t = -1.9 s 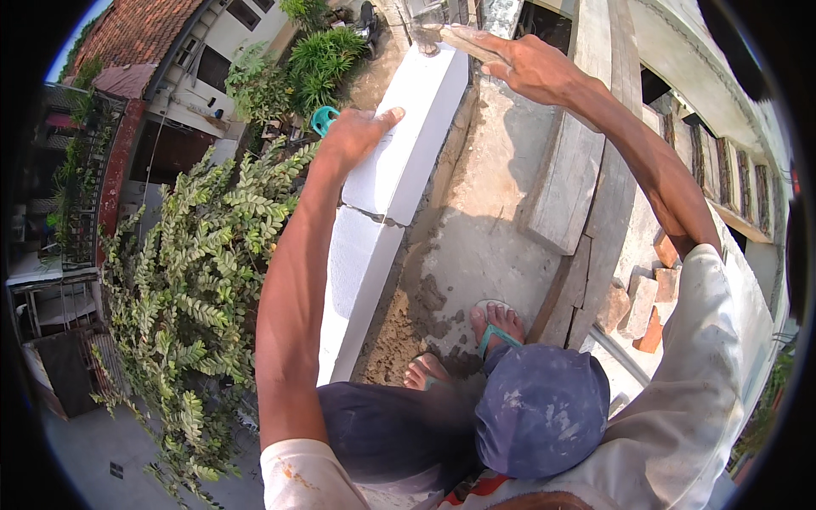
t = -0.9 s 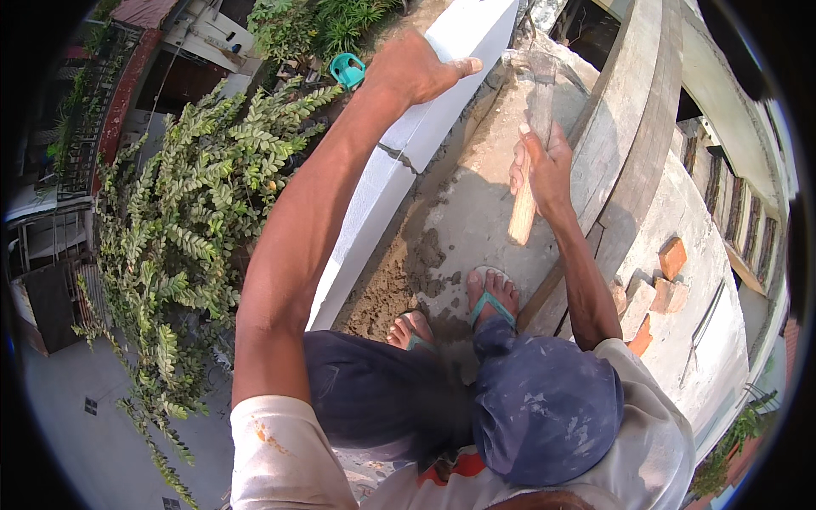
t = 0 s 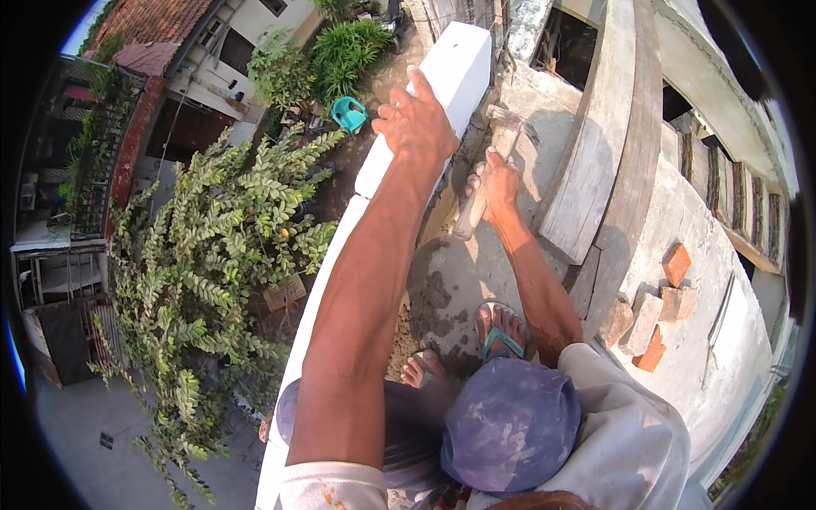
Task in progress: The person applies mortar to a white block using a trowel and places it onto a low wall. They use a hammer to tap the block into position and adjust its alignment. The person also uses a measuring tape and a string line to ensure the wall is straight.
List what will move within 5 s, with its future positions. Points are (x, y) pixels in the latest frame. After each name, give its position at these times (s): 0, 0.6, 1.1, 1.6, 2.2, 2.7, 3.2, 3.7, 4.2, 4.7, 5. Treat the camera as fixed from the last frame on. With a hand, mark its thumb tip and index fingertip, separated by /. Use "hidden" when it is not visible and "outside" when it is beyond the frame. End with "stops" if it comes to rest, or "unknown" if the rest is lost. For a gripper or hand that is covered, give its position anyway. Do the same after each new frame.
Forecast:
claw hammer with wooden handle: (491, 163) (486, 160) (490, 160) (510, 180) (539, 194) (498, 155) (464, 160) (453, 151) (465, 99) (463, 77) (473, 79)
left hand: (448, 132)/(408, 75) (448, 131)/(408, 74) (450, 137)/(409, 73) (449, 133)/(408, 73) (406, 160)/(391, 164) (391, 182)/(375, 191) (395, 183)/(377, 187) (393, 187)/(376, 190) (398, 148)/(389, 155) (384, 145)/(381, 156) (396, 143)/(392, 155)
right hand: (490, 150)/(491, 157) (480, 147)/(481, 154) (486, 147)/(488, 152) (504, 171)/(508, 172) (528, 203)/(529, 185) (503, 200)/(496, 158) (494, 199)/(477, 168) (485, 188)/(467, 155) (492, 149)/(476, 99) (477, 118)/(469, 75) (488, 122)/(484, 76)

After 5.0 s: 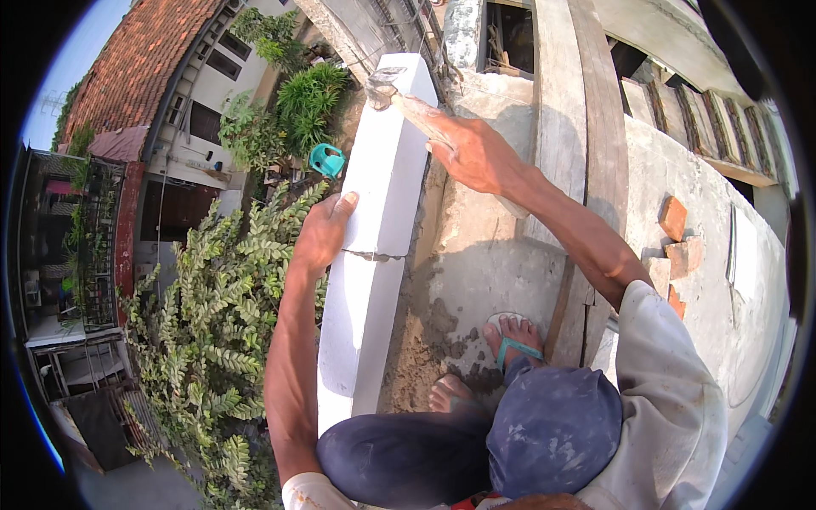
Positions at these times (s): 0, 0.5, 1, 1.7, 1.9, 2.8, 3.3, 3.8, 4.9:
claw hammer with wooden handle: (411, 108) (577, 174) (596, 205) (597, 221) (592, 215) (592, 222) (590, 215) (576, 251) outside
left hand: (356, 193)/(358, 203) (331, 228)/(341, 229) (310, 358)/(312, 306) (417, 502)/(392, 489) outside outside outside outside/(450, 505) outside
right hand: (436, 147)/(419, 104) (584, 202)/(584, 176) (599, 219)/(605, 199) (603, 240)/(599, 205) (605, 281)/(600, 251) (587, 459)/(596, 422) (600, 280)/(616, 255) (571, 300)/(576, 309) outside

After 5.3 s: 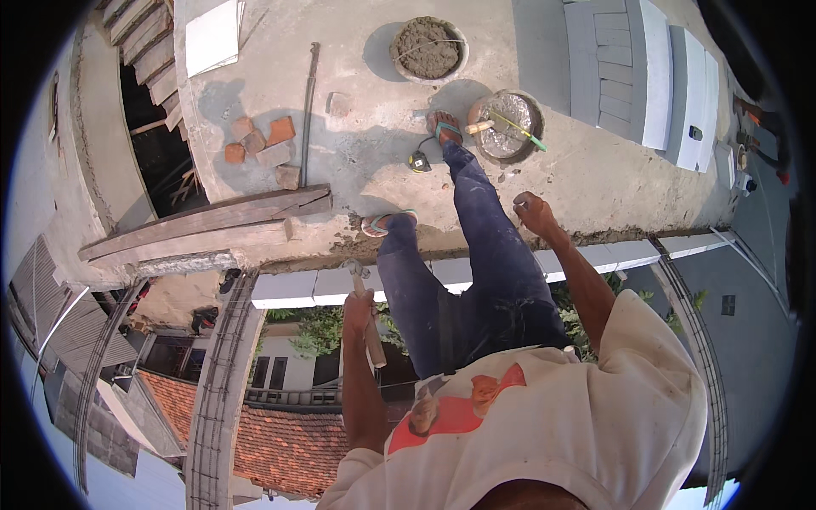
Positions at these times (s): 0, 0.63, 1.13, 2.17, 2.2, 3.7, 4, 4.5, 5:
claw hammer with wooden handle: (366, 312) (463, 195) (533, 151) (551, 159) (548, 156) hidden hidden hidden hidden
black and yellow tape measure: (418, 162) (418, 162) (420, 156) (423, 97) (426, 91) (435, 50) (434, 82) hidden hidden
grey bucket of mortar: (428, 50) (428, 50) (428, 50) (428, 50) (428, 50) (430, 49) (427, 67) (358, 204) (375, 306)
orange bucket with trowel inside: (505, 126) (505, 126) (505, 126) (505, 126) (505, 126) (507, 128) (512, 129) (508, 128) (542, 110)
left hand: (373, 285)/(371, 293) (476, 199)/(465, 188) (429, 158)/(415, 152) (413, 102)/(416, 110) (414, 93)/(418, 102) (437, 62)/(430, 66) (429, 90)/(421, 94) (370, 224)/(368, 230) (361, 325)/(370, 323)
right hand: (519, 204)/(520, 200) (449, 182)/(449, 190) (521, 156)/(524, 153) (542, 165)/(547, 152) (539, 161)/(545, 147) (501, 171)/(498, 162) (509, 170)/(506, 161) (522, 167)/(523, 153) (568, 156)/(562, 144)

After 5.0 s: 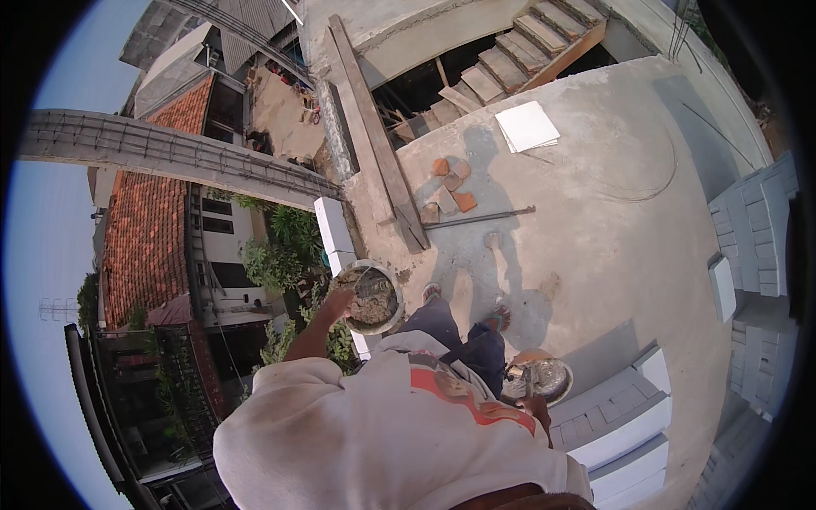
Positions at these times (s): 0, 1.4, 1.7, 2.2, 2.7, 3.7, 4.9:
black and yellow tape measure: hidden hidden hidden hidden (302, 146) (272, 79) (287, 35)
grey bucket of mortar: (367, 297) (344, 273) (343, 254) (319, 191) (306, 150) (276, 82) (293, 37)
orange bucket with trowel inside: (537, 379) (514, 224) (494, 190) (451, 133) (416, 92) (375, 56) hidden
left hand: (352, 289)/(353, 296) (331, 275)/(329, 282) (323, 256)/(319, 262) (305, 194)/(303, 198) (294, 151)/(292, 153) (267, 81)/(264, 82) (285, 36)/(283, 36)
right hand: (515, 403)/(520, 398) (506, 258)/(517, 253) (470, 202)/(481, 200) (433, 135)/(445, 135) (393, 84)/(404, 86) (357, 50)/(362, 53) (346, 1)/(353, 2)

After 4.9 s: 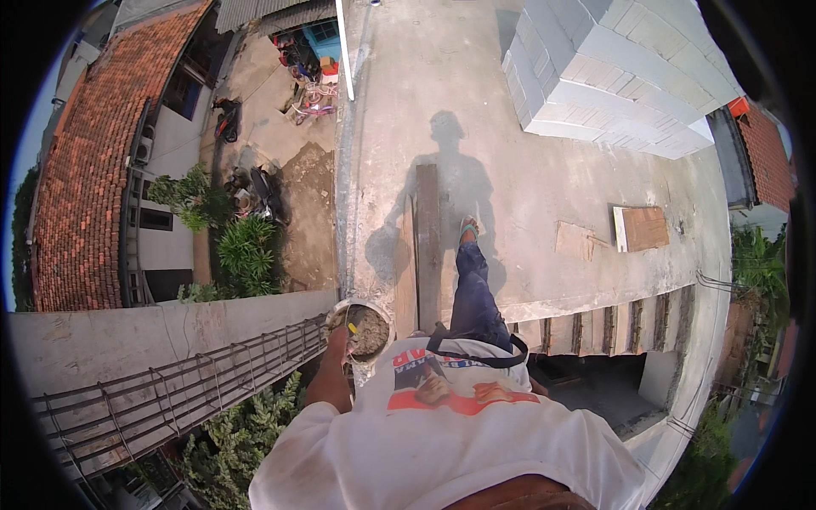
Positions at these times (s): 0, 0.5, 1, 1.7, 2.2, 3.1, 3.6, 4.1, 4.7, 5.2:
claw hammer with wooden handle: hidden hidden hidden hidden (480, 20) (471, 6) outside outside outside outside
black and yellow tape measure: (351, 329) (368, 229) (395, 121) (390, 34) outside outside outside (386, 4) stops
grey bucket of mortar: (361, 330) (371, 235) (393, 136) (389, 46) (411, 5) (432, 6) stops
orange bucket with trowel inside: hidden (526, 242) (530, 141) (496, 69) (478, 22) (475, 9) stops
left hand: (346, 326)/(343, 333) (352, 230)/(350, 237) (385, 127)/(382, 128) (382, 38)/(382, 38) outside outside/(422, 0) outside (388, 5)/(387, 8) (363, 1)/(359, 5) (359, 7)/(353, 10)
right hand: (510, 378)/(516, 377) (523, 267)/(529, 270) (537, 148)/(543, 152) (494, 70)/(497, 77) (481, 19)/(485, 24) (471, 5)/(474, 7) outside outside outside outside

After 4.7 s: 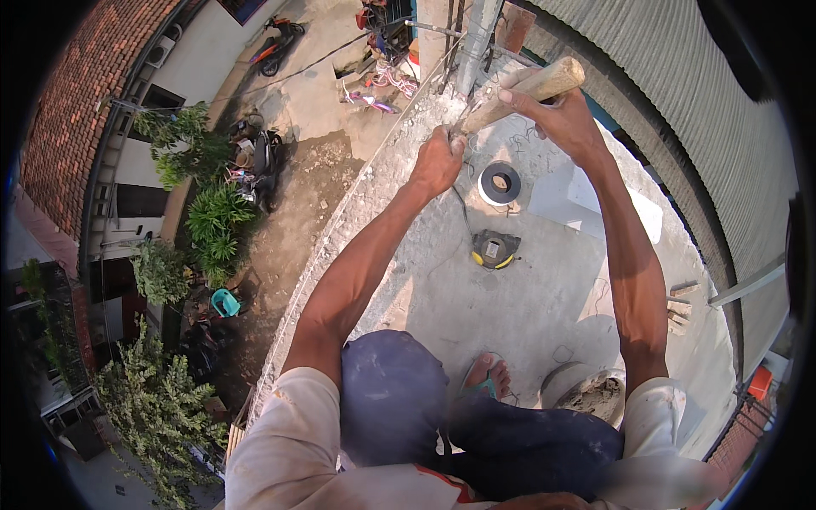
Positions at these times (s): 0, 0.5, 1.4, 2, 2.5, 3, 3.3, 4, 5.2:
claw hammer with wooden handle: (504, 102) (475, 78) (432, 62) (437, 105) (441, 144) (507, 243) (519, 332) (629, 333) (609, 277)
left hand: (464, 139)/(447, 129) (447, 129)/(425, 119) (448, 120)/(438, 100) (461, 79)/(458, 66) (452, 116)/(451, 94) (416, 203)/(431, 169) (437, 275)/(462, 269) (523, 291)/(546, 251) (457, 221)/(447, 182)
right hand: (497, 104)/(508, 88) (469, 63)/(493, 44) (408, 65)/(428, 49) (439, 30)/(441, 46) (400, 122)/(417, 139) (548, 265)/(552, 291) (567, 310)/(570, 333) (682, 312)/(674, 328) (566, 284)/(562, 271)

